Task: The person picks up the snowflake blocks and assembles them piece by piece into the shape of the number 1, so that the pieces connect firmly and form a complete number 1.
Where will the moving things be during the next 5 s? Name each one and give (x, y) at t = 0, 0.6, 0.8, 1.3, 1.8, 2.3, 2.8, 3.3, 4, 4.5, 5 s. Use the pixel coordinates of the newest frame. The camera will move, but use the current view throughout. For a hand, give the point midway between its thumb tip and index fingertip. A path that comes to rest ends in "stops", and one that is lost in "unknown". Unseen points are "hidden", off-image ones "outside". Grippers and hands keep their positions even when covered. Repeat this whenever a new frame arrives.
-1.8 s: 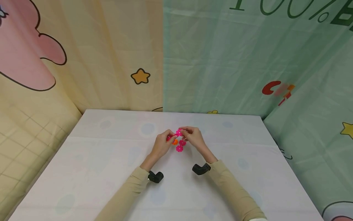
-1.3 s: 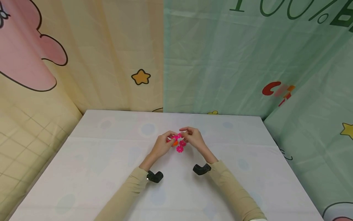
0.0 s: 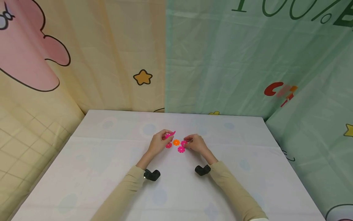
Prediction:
pink snowflake block: (184, 143) (184, 143) (185, 140) (186, 135) (184, 133) (182, 133) (181, 132) (181, 133) (181, 132) (178, 132) (175, 132)
right hand: (182, 143) (184, 141) (184, 139) (185, 134) (184, 131) (181, 132) (180, 131) (180, 132) (182, 129) (183, 130) (181, 138)

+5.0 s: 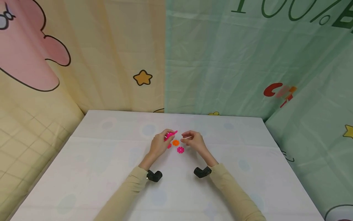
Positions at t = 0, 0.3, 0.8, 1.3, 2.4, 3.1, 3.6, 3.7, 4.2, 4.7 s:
pink snowflake block: (180, 150) (180, 150) (180, 150) (180, 150) (184, 135) (181, 134) (181, 133) (181, 133) (181, 134) (181, 136)
right hand: (180, 138) (179, 143) (178, 148) (178, 150) (183, 134) (181, 132) (181, 131) (181, 131) (180, 132) (181, 135)

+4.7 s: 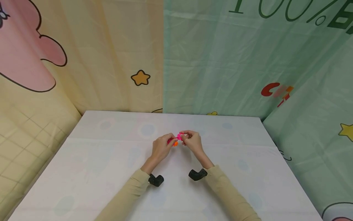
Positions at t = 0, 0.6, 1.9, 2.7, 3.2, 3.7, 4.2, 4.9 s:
pink and orange snowflake block chain: (169, 142) (169, 142) (168, 141) (165, 138) (164, 137) (162, 137) (164, 139) (166, 141)
pink snowflake block: (175, 138) (176, 138) (173, 138) (169, 135) (167, 135) (166, 135) (167, 137) hidden
pink snowflake block: (180, 136) (180, 136) (177, 135) (174, 132) (171, 133) (170, 134) (171, 135) (175, 137)
orange snowflake block: (176, 144) (176, 144) (176, 144) (176, 144) (176, 144) (175, 143) (179, 136) (179, 133)
left hand: (175, 141) (175, 141) (174, 138) (171, 136) (168, 136) (168, 136) (169, 138) (173, 140)
right hand: (179, 135) (180, 135) (178, 132) (175, 136) (173, 142) (174, 143) (177, 136) (178, 131)

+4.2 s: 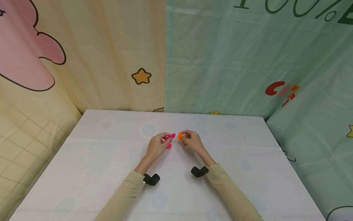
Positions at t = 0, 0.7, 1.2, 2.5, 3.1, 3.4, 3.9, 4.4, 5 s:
pink and orange snowflake block chain: (165, 139) (167, 142) (169, 142) (168, 140) (165, 140) (163, 138) (158, 137) stops
pink snowflake block: (169, 137) hidden hidden hidden (169, 137) (165, 135) (162, 134) (160, 135) hidden
pink snowflake block: (173, 136) (176, 137) (177, 137) (174, 135) (173, 135) (169, 133) (165, 132) (162, 133) (160, 133)
orange snowflake block: (180, 136) (181, 133) (180, 134) (178, 133) (177, 132) (173, 131) (168, 130) (166, 131) (164, 131)
left hand: (171, 138) (174, 141) (175, 141) (174, 136) (174, 136) (170, 134) (165, 133) (163, 133) (162, 133)
right hand: (179, 136) (180, 131) (179, 132) (179, 130) (178, 130) (180, 129) (177, 135) (173, 139) (167, 143)

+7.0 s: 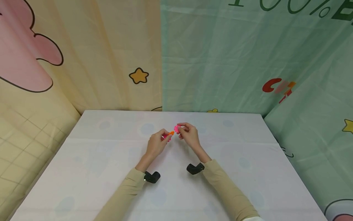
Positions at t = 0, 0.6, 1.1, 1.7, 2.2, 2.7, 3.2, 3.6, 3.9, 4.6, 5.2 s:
pink and orange snowflake block chain: (163, 139) (164, 138) (165, 138) (165, 138) (165, 139) (166, 138) (168, 146) (174, 144) (176, 145) stops
pink snowflake block: hidden hidden hidden hidden hidden hidden (172, 139) (177, 137) (179, 138) (180, 138) (178, 136)
pink snowflake block: (168, 137) (169, 137) (169, 137) (170, 137) (170, 138) (171, 138) (175, 134) (180, 133) (181, 133) (182, 133) (178, 132)
orange snowflake block: (172, 133) (173, 134) (173, 134) (173, 134) (174, 134) (174, 133) (178, 129) (183, 128) (183, 128) (183, 128) (178, 127)
pink snowflake block: (177, 129) (177, 129) (177, 130) (177, 129) (177, 131) (177, 130) (180, 126) (185, 125) (184, 124) (184, 123) (179, 123)
left hand: (169, 137) (171, 137) (170, 137) (171, 137) (171, 137) (172, 136) (173, 135) (171, 143) (172, 145) (176, 148) (174, 146)
right hand: (176, 126) (176, 127) (176, 128) (177, 128) (177, 128) (176, 128) (181, 124) (186, 123) (185, 124) (184, 123) (179, 131)

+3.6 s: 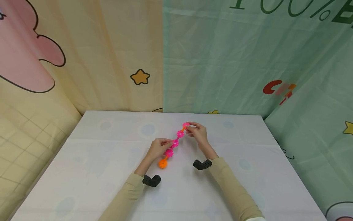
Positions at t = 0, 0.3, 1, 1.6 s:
left hand: (171, 144) (173, 146) (177, 149) (175, 147)
right hand: (186, 124) (186, 125) (185, 124) (180, 132)

